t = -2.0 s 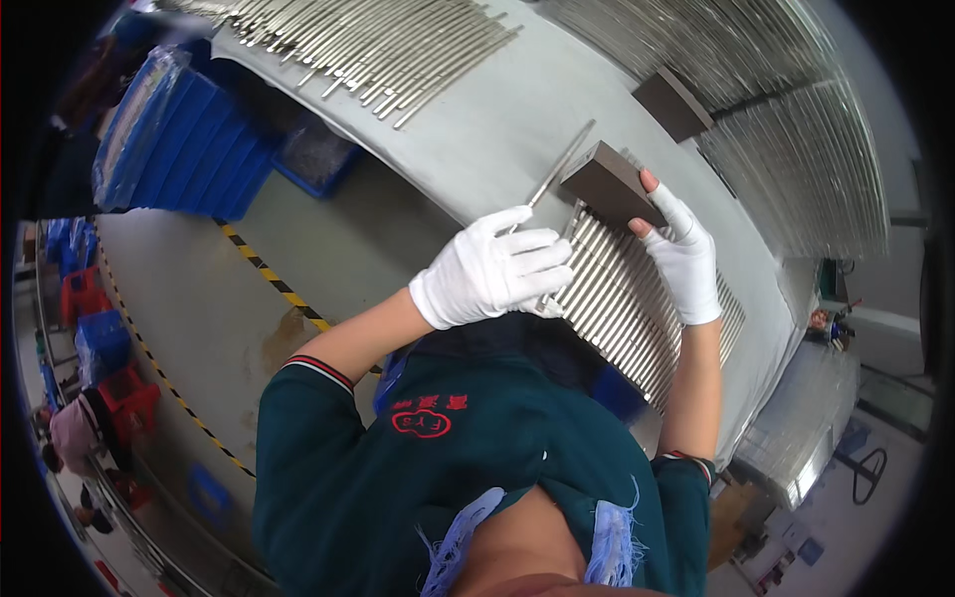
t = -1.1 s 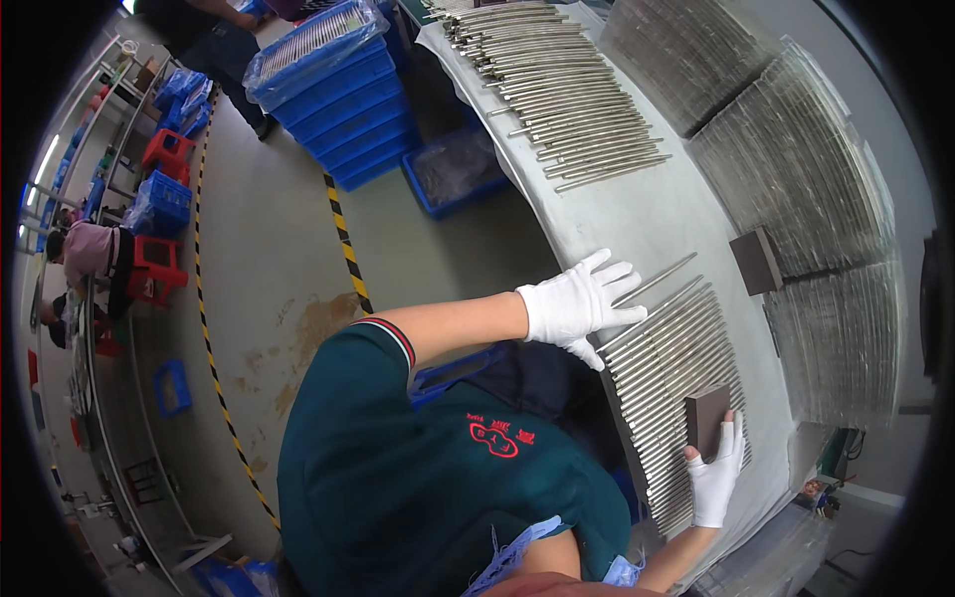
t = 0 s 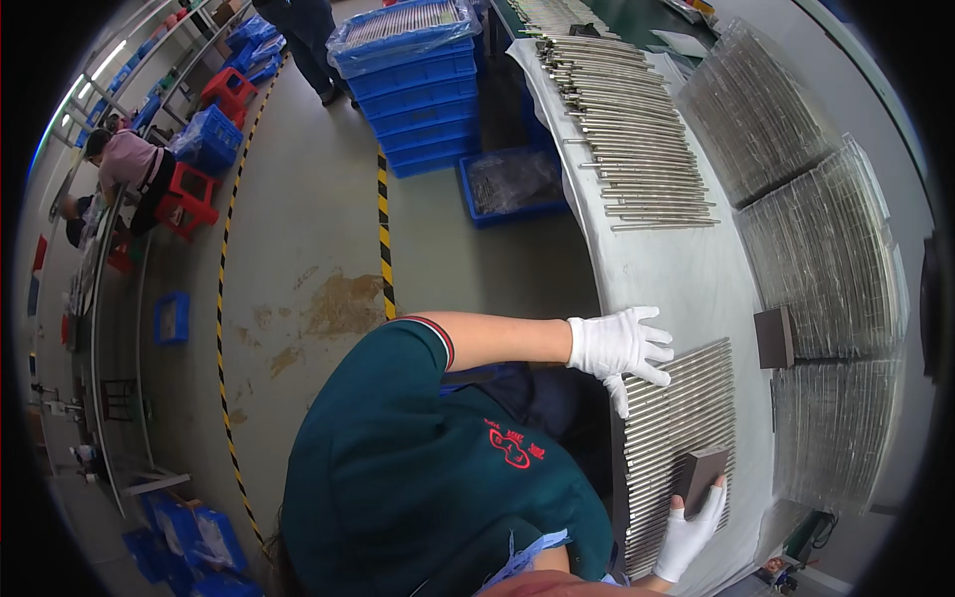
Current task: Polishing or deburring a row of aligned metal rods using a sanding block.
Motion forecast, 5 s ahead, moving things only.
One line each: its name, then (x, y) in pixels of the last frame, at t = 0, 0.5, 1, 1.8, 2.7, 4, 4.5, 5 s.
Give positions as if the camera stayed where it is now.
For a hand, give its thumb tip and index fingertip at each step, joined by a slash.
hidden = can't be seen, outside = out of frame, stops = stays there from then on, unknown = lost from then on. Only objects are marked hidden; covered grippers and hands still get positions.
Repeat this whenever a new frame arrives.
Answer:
dark brown sanding block: (698, 479) (688, 481) (724, 493) (763, 550) stops
left hand: (611, 418)/(666, 381) (607, 439)/(675, 384) (609, 445)/(677, 392) (631, 442)/(674, 383) (636, 445)/(676, 384) (628, 442)/(672, 380) (597, 406)/(642, 354) (598, 463)/(665, 434)
right hand: (673, 501)/(721, 477) (659, 499)/(708, 474) (694, 505)/(730, 493) (755, 542)/(766, 559) (749, 553)/(763, 558) (753, 538)/(766, 559) (743, 540)/(758, 562) (745, 538)/(759, 558)

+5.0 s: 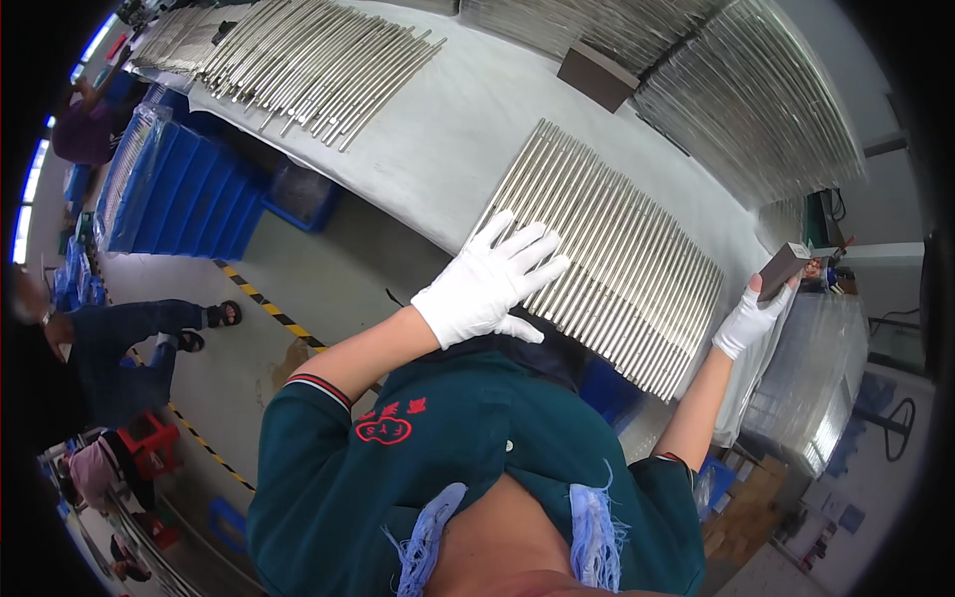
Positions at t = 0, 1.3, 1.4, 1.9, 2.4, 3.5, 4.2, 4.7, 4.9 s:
dark brown sanding block: (782, 270) (558, 70) (546, 75) (605, 106) (660, 148) (742, 231) (770, 307) (691, 313) (675, 308)
left hand: (531, 335)/(563, 257) (494, 292)/(501, 220) (492, 293)/(501, 221) (457, 288)/(449, 216) (420, 280)/(401, 204) unknown
right hand: (757, 272)/(790, 278) (615, 82)/(546, 69) (607, 81)/(533, 71) (664, 124)/(585, 100) (710, 172)/(642, 140) (773, 267)/(725, 219) (776, 347)/(760, 289) (673, 343)/(715, 304) (655, 345)/(701, 292)

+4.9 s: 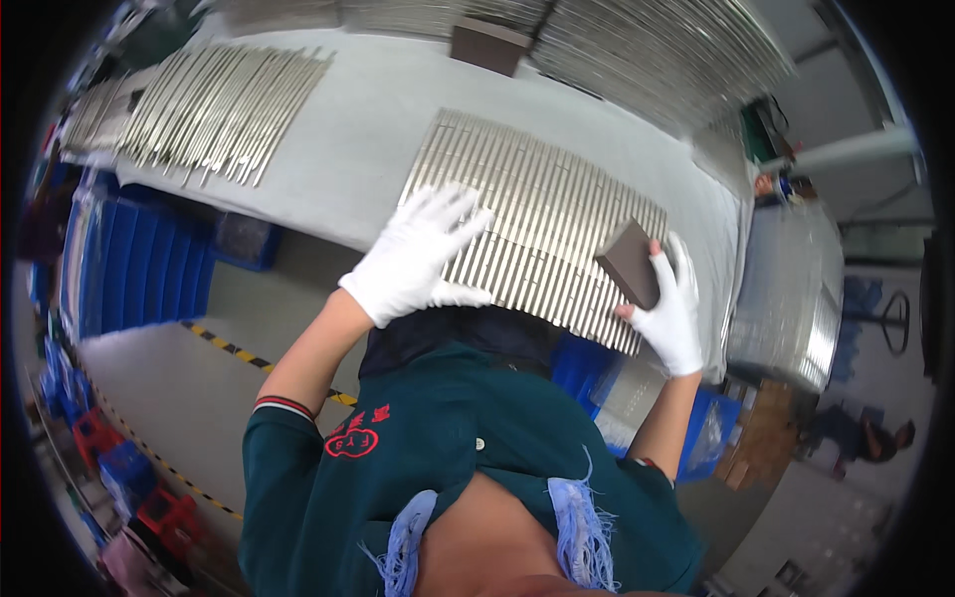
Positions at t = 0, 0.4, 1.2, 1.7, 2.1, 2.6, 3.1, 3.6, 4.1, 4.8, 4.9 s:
dark brown sanding block: (630, 264) (644, 238) (624, 213) (636, 285) (637, 275) (632, 252) (649, 222) (632, 222) (597, 219) (734, 268) (731, 269)
row of aligned metal rods: (530, 224) (551, 211) (543, 210) (539, 228) stops
left hand: (479, 296)/(484, 209) (520, 305)/(539, 226) (544, 320)/(570, 248) (517, 333)/(541, 264) (349, 148)/(381, 127) (517, 292)/(526, 231) (535, 306)/(574, 280) (545, 340)/(557, 304) (550, 341)/(556, 310) (542, 348)/(576, 286) (542, 340)/(576, 281)
right hand: (618, 306)/(654, 243) (639, 262)/(651, 202) (624, 243)/(645, 188) (626, 324)/(666, 263) (634, 316)/(652, 268) (628, 291)/(657, 243) (650, 248)/(686, 224) (639, 251)/(660, 210) (617, 249)/(623, 205) (726, 290)/(759, 278) (723, 291)/(756, 278)

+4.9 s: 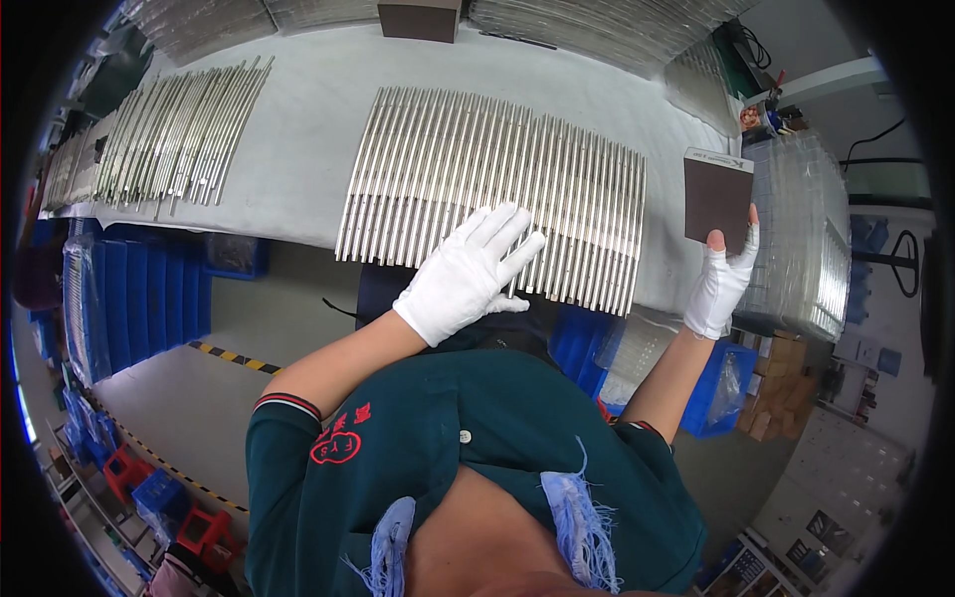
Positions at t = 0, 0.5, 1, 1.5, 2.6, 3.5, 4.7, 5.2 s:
dark brown sanding block: (718, 199) (591, 181) (552, 170) (649, 175) (633, 193) (500, 133) (586, 138) (601, 191)
left hand: (518, 304)/(541, 236) (522, 305)/(540, 256) (521, 305)/(542, 257) (519, 309)/(538, 258) (482, 296)/(495, 211) (415, 276)/(428, 228) (446, 271)/(440, 221) (442, 276)/(442, 196)
right hand: (711, 224)/(748, 206) (607, 209)/(619, 160) (581, 196)/(573, 146) (662, 207)/(682, 164) (639, 222)/(673, 182) (520, 158)/(528, 104) (597, 162)/(611, 112) (613, 211)/(633, 155)

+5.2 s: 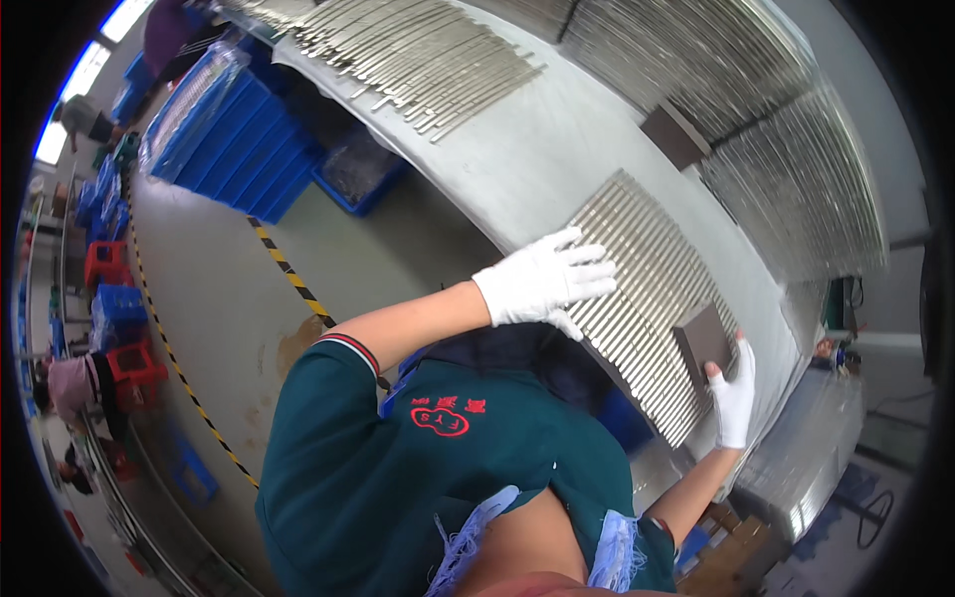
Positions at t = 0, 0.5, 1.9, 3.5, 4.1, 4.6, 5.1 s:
dark brown sanding block: (703, 345) (787, 363) (797, 372) (798, 371) (790, 356) (776, 341) (674, 327)
left hand: (570, 340)/(610, 281) (543, 324)/(575, 238) (605, 394)/(659, 341) (671, 451)/(702, 416) (590, 270)/(599, 212) (554, 224)/(574, 204) (565, 258)/(572, 188)
right hand: (703, 364)/(737, 331) (768, 364)/(796, 365) (784, 368)/(802, 379) (788, 370)/(802, 374) (774, 355)/(799, 365) (756, 347)/(789, 345) (660, 358)/(672, 321)

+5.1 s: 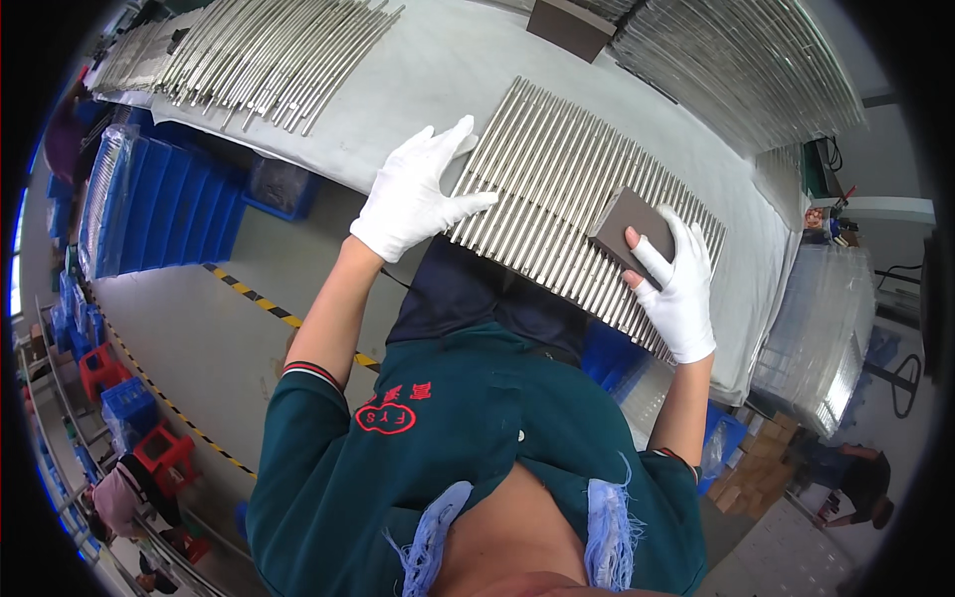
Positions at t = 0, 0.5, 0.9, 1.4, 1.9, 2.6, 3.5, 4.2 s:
dark brown sanding block: (634, 236) (577, 194) (564, 186) (664, 245) (784, 234) (783, 235) (791, 244) (791, 246)
left hand: (484, 196)/(467, 119) (496, 208)/(470, 115) (498, 215)/(471, 119) (492, 203)/(470, 120) (592, 149)/(607, 101) (594, 145)/(603, 97) (656, 197)/(673, 151) (641, 189)/(656, 139)
right hand: (629, 273)/(628, 230) (573, 235)/(562, 190) (560, 226)/(543, 181) (653, 279)/(676, 234) (774, 236)/(801, 247) (770, 233)/(795, 240) (787, 248)/(795, 246) (791, 252)/(793, 248)

